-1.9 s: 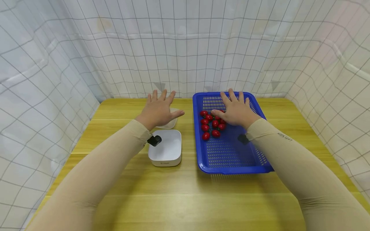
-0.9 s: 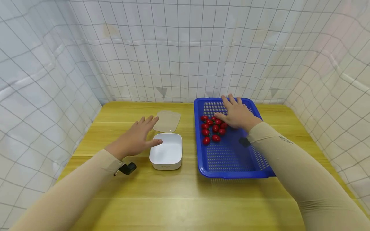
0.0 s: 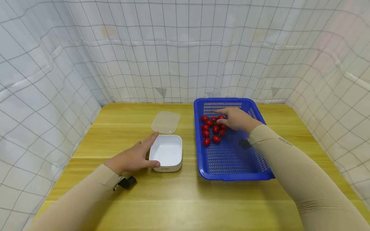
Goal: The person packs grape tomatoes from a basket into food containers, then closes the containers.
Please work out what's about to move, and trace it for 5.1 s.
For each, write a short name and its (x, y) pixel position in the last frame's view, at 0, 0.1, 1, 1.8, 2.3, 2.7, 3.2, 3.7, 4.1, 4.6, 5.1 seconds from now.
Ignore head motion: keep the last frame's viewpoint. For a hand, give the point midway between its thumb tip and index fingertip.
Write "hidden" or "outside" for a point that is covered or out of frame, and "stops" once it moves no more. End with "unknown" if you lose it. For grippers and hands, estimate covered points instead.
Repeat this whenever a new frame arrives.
red grape tomato: (206, 142) (206, 142) (206, 142) (207, 143) (207, 144) (208, 142) (210, 131) (196, 124) (179, 130) (173, 133) (168, 135)
right hand: (210, 117) (209, 119) (205, 137) (201, 143) (201, 144) (202, 143) (204, 133) (191, 126) (175, 132) (169, 135) (165, 136)

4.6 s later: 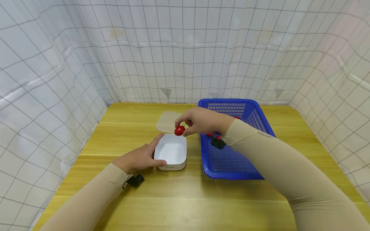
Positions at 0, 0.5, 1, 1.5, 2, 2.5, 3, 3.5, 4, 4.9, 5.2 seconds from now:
red grape tomato: (180, 131) (176, 132) (179, 154) stops
red grape tomato: (220, 139) (220, 139) (220, 139) (220, 139) (220, 139) (219, 142) (219, 143) (219, 143) (219, 143) (220, 128) (206, 120)
right hand: (174, 133) (170, 135) (178, 125) (216, 129) (216, 139) (212, 144) (212, 145) (211, 146) (212, 146) (213, 131) (198, 124)

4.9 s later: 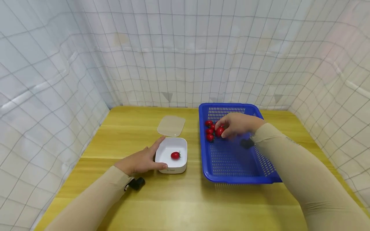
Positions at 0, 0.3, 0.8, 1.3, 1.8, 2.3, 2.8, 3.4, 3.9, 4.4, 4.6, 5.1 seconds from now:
red grape tomato: (220, 132) (206, 123) (185, 126) (180, 128) (174, 133) (177, 164) stops
right hand: (213, 135) (198, 127) (178, 129) (173, 132) (167, 134) (188, 121) (209, 129) (205, 138) (204, 140) (203, 141) (204, 141) (207, 133)

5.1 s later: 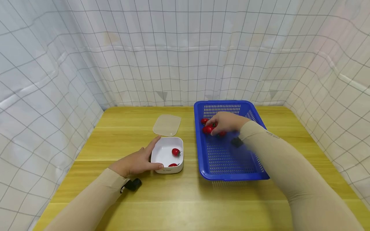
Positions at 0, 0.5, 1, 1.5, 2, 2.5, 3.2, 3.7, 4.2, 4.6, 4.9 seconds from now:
red grape tomato: (209, 130) (206, 119) (178, 126) (170, 131) (167, 133) (162, 157) stops
right hand: (203, 131) (198, 121) (172, 129) (164, 134) (161, 135) (158, 135) (204, 112) (217, 119) (219, 120) (220, 125) (220, 127)

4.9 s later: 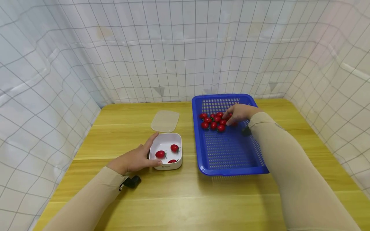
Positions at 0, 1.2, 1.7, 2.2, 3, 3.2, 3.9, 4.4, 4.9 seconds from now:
red grape tomato: (223, 123) (223, 124) (222, 124) (220, 114) (180, 122) (173, 126) (164, 142) (158, 149) (158, 149)
right hand: (219, 122) (217, 125) (217, 126) (214, 117) (174, 125) (167, 129) (157, 136) (182, 119) (216, 117)

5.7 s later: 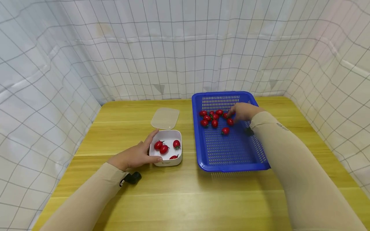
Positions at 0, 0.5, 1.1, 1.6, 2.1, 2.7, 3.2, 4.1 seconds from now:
red grape tomato: (225, 131) (225, 131) (225, 131) (225, 131) (226, 132) (230, 141) stops

